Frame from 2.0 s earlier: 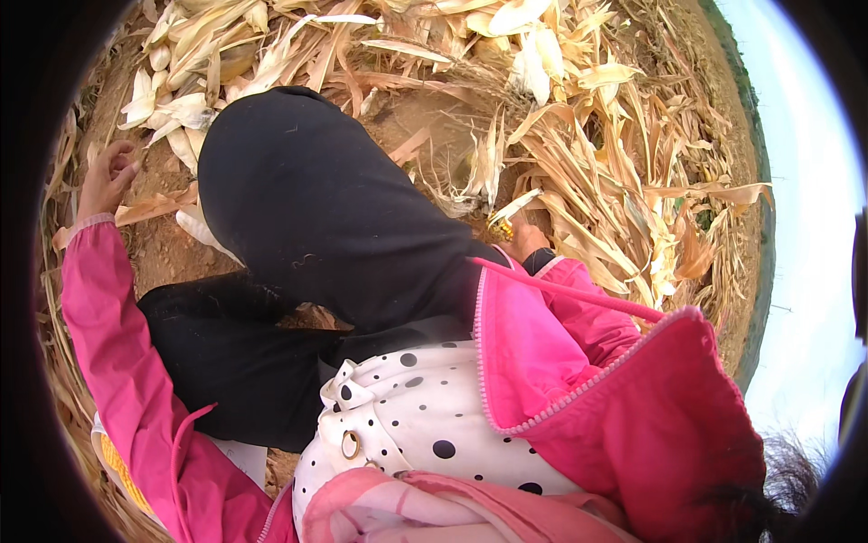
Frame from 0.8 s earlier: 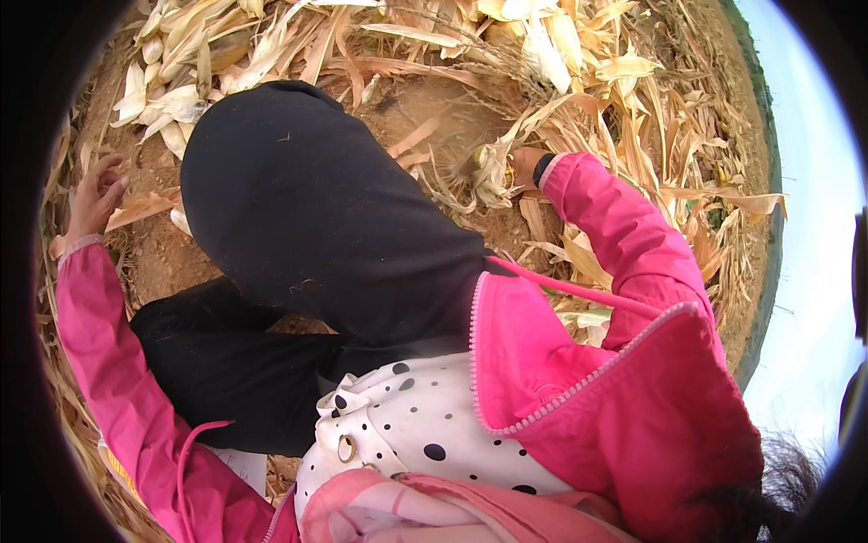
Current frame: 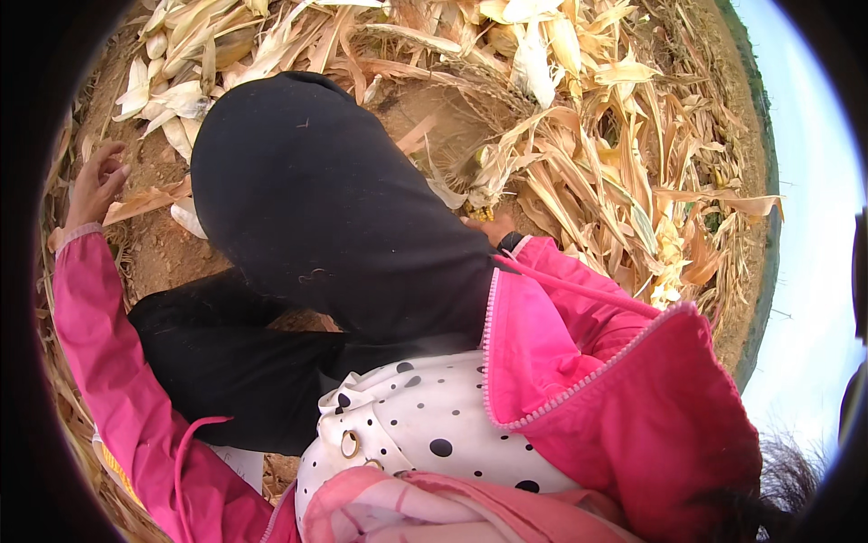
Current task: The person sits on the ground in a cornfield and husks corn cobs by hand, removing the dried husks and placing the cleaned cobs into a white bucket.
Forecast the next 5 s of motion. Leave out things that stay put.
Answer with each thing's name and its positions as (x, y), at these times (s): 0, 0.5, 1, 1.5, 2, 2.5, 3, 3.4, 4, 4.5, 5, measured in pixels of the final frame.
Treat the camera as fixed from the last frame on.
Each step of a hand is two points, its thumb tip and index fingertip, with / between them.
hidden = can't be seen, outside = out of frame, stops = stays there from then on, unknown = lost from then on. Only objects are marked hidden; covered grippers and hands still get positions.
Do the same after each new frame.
small moldy yellow corn cob: (481, 206) (470, 199) (496, 195) (483, 206) (493, 197) (492, 162) (476, 143) (522, 152) (536, 109) (427, 38) outside
torn pale corn husk: hidden hidden hidden hidden hidden hidden hidden hidden (501, 64) outside hidden
left hand: (123, 170)/(123, 148) (122, 177)/(123, 154) (122, 175)/(123, 152) (124, 170)/(124, 150) (125, 172)/(126, 148) (123, 176)/(122, 155) (123, 176)/(123, 153) (123, 171)/(122, 150) (128, 169)/(124, 148) (135, 159)/(130, 133) (149, 117)/(149, 103)
right hand: (464, 222)/(478, 228) (458, 206)/(449, 215) (494, 219)/(492, 201) (468, 214)/(474, 215) (482, 196)/(481, 189) (503, 172)/(496, 163) (486, 147)/(474, 133) (533, 179)/(535, 150) (557, 106)/(525, 108) (446, 24)/(419, 39) outside

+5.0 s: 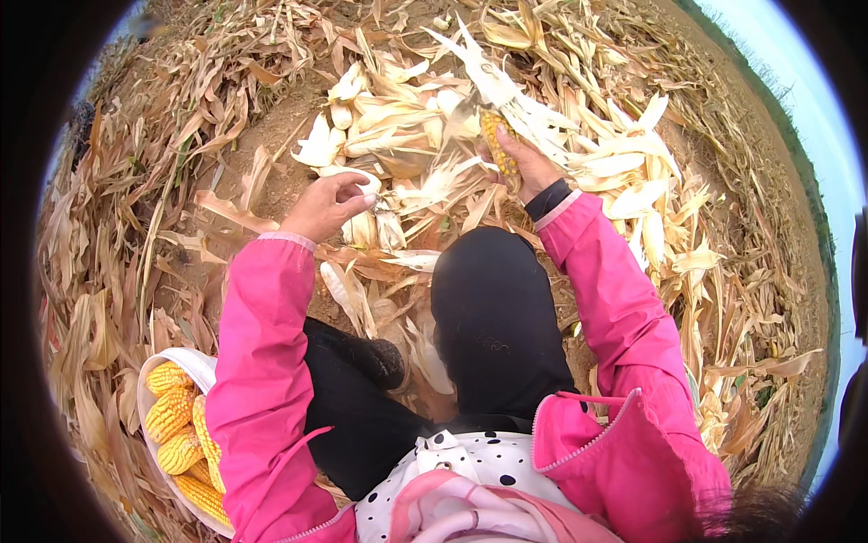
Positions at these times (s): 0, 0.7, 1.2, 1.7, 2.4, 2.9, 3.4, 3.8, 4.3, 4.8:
small moldy yellow corn cob: (498, 141) (359, 125) (372, 135) (386, 162) (338, 178) (325, 170) (331, 168) (335, 174) (349, 174) (351, 182)
torn pale corn husk: (495, 84) (415, 80) (432, 74) (448, 87) hidden hidden hidden hidden hidden hidden
cream corn husk piece: hidden hidden hidden hidden hidden hidden (648, 208) (648, 206) (643, 144) (643, 152)
long-leaved pale corn husk: hidden hidden hidden hidden hidden hidden (618, 177) (618, 177) (618, 177) (596, 166)
left hand: (373, 199)/(367, 185) (370, 153)/(370, 134) (370, 162)/(378, 146) (370, 187)/(386, 171) (321, 201)/(324, 169) (312, 192)/(313, 165) (311, 192)/(318, 163) (314, 198)/(319, 169) (329, 196)/(336, 164) (335, 201)/(343, 169)
right hand: (502, 129)/(485, 132) (382, 109)/(378, 92) (407, 98)/(413, 77) (442, 98)/(444, 100) (525, 157)/(531, 156) (598, 134)/(596, 137) (641, 214)/(649, 215) (622, 213)/(630, 216) (636, 187)/(647, 177) (584, 171)/(592, 151)

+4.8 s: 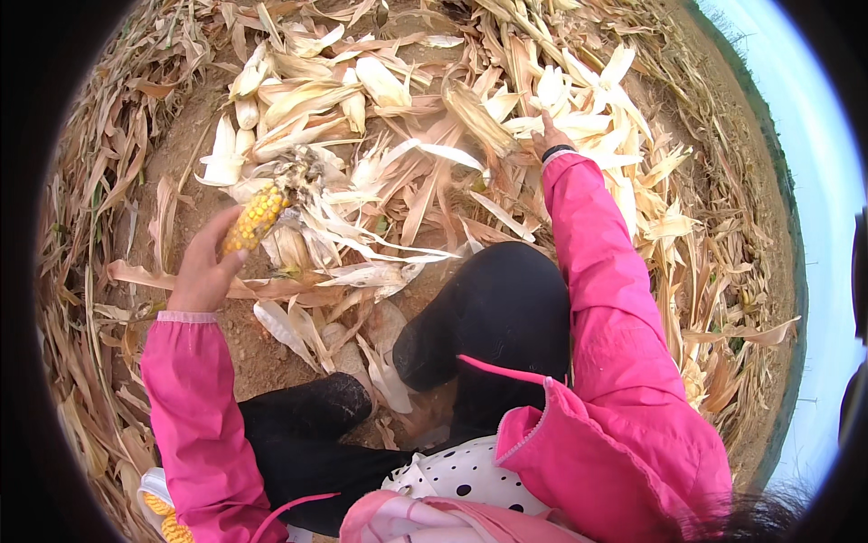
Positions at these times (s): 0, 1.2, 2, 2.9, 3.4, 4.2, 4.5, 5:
small moldy yellow corn cob: (255, 219) (283, 204) (260, 194) (306, 197) (299, 180) (224, 180) (229, 184) (213, 185)
long-leaved pale corn husk: (556, 126) (326, 86) (276, 116) (263, 143) (268, 131) (358, 78) (476, 61) (616, 106)
left hand: (242, 251)/(243, 204) (268, 244)/(267, 195) (261, 240)/(251, 188) (320, 240)/(278, 204) (306, 230)/(273, 176) (188, 189)/(228, 161) (188, 189)/(232, 165) (174, 188)/(215, 171)
right hand: (545, 138)/(554, 113) (376, 106)/(361, 78) (330, 121)/(305, 114) (335, 107)/(303, 112) (336, 101)/(307, 107) (432, 60)/(412, 59) (505, 58)/(488, 50) (540, 89)/(523, 85)

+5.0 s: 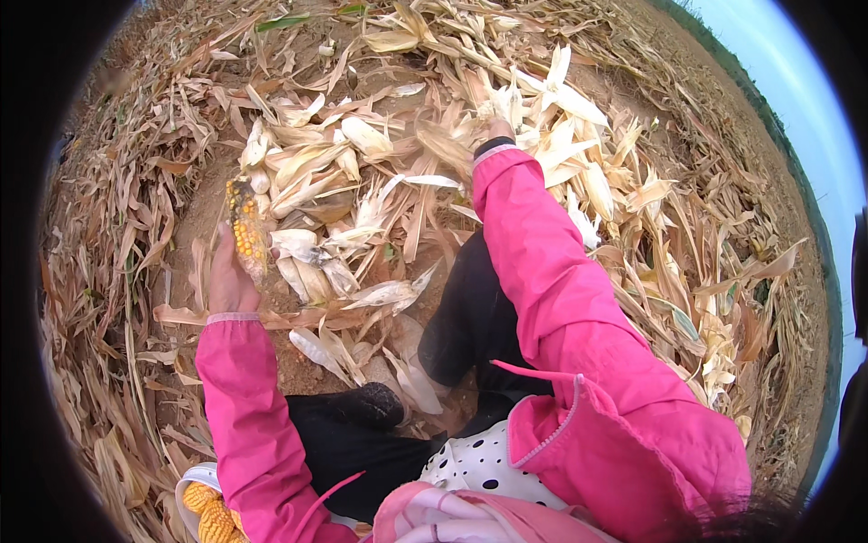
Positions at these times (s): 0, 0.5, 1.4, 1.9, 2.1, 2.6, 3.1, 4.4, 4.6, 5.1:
small moldy yellow corn cob: (247, 224) (240, 229) (259, 216) (263, 212) (259, 215) (272, 220) (292, 235) (263, 231) (260, 239) (268, 234)
long-leaved pale corn husk: (522, 98) (432, 146) stops
left hand: (218, 226)/(246, 215) (208, 231)/(242, 212) (281, 252)/(260, 202) (280, 253)/(251, 208) (277, 253)/(246, 213) (284, 249)/(254, 222) (292, 255)/(266, 216) (269, 244)/(255, 221) (280, 248)/(265, 219) (283, 245)/(265, 212)
right hand: (477, 108)/(465, 109) (381, 131)/(381, 126) (293, 237)/(288, 225) (317, 169)/(312, 165) (395, 90)/(381, 85) (298, 211)/(286, 173) (301, 232)/(288, 223) (285, 229)/(272, 210) (288, 236)/(274, 228) (292, 207)/(290, 202)

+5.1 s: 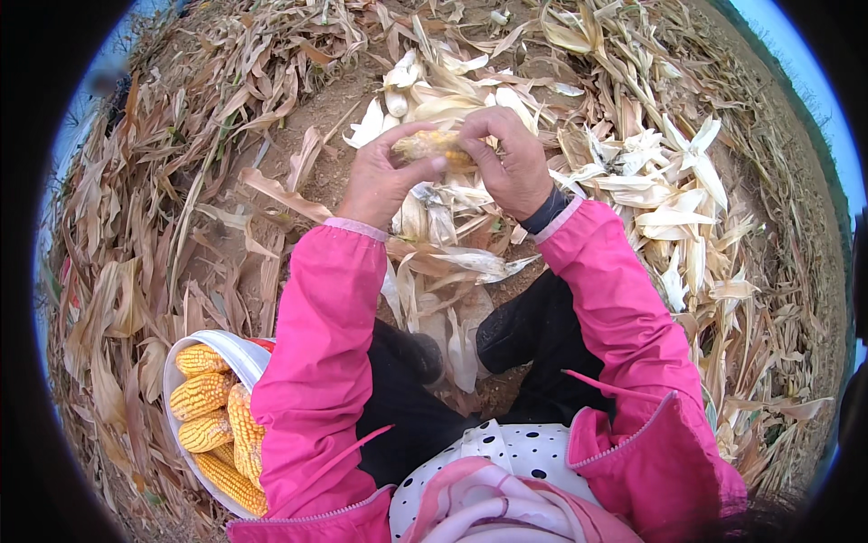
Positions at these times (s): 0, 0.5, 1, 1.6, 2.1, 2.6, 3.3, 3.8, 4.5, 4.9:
small moldy yellow corn cob: (434, 148) (423, 133) (173, 252) (228, 477) hidden hidden hidden hidden hidden hidden
bunch of dry husks and leaves: (414, 269) (414, 269) (414, 269) (414, 269) (414, 269) (414, 269) (414, 269) (385, 221) (412, 253) (487, 100)
left hand: (444, 165)/(437, 128) (413, 142)/(402, 118) (192, 306)/(174, 265) (264, 497)/(235, 479) (291, 473)/(279, 468) (375, 255)/(366, 208) (361, 242)/(341, 206) (360, 256)/(339, 222) stops
right hand: (472, 137)/(474, 132) (577, 96)/(584, 96) (536, 112)/(533, 104) (515, 119)/(511, 113) (504, 112)/(508, 103) (464, 212)/(447, 192) (405, 294)/(427, 245) (433, 263)/(428, 248) (463, 280)/(458, 270) (567, 112)/(558, 97)

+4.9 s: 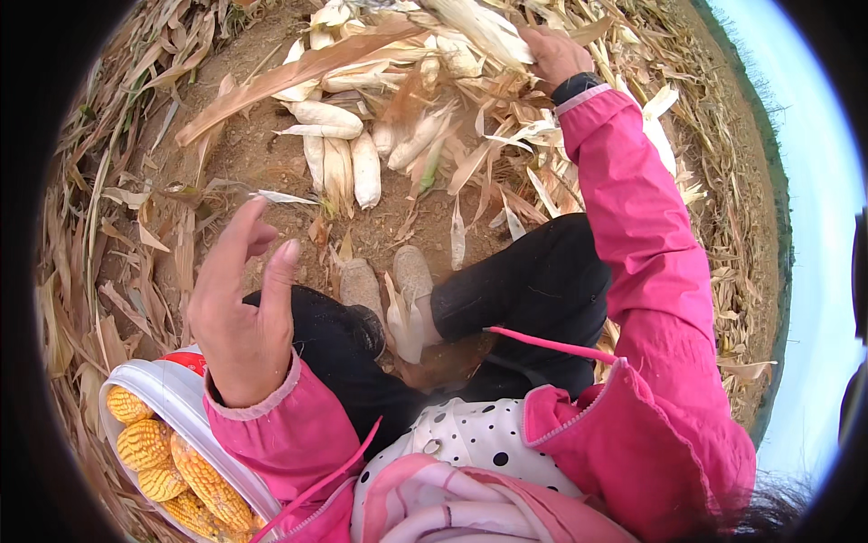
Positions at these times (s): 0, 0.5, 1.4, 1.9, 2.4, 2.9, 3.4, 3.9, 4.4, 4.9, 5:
bunch of dry husks and leaves: (468, 34) (689, 224) hidden hidden hidden hidden hidden hidden hidden hidden hidden
large corn cob in white husk: (366, 170) (366, 170) (362, 159) (371, 168) (382, 102) (331, 156) (313, 146) (322, 119) (402, 105) (523, 89) (517, 83)
left hand: (284, 249)/(258, 204) (281, 260)/(258, 213) (273, 262)/(244, 217) (274, 252)/(247, 207) (305, 80)/(291, 70) (270, 80)/(299, 78) (259, 97)/(271, 95) (274, 94)/(300, 85) (295, 89)/(304, 95) (401, 122)/(401, 150) (379, 112)/(382, 138)
right hand: (533, 61)/(526, 44) (731, 308)/(735, 316) (358, 195)/(381, 173) (380, 181)/(375, 181) (382, 145)/(368, 120) (347, 219)/(352, 151) (337, 213)/(348, 154) (326, 189)/(335, 116) (401, 90)/(372, 95) (534, 55)/(500, 49) (528, 48)/(495, 45)

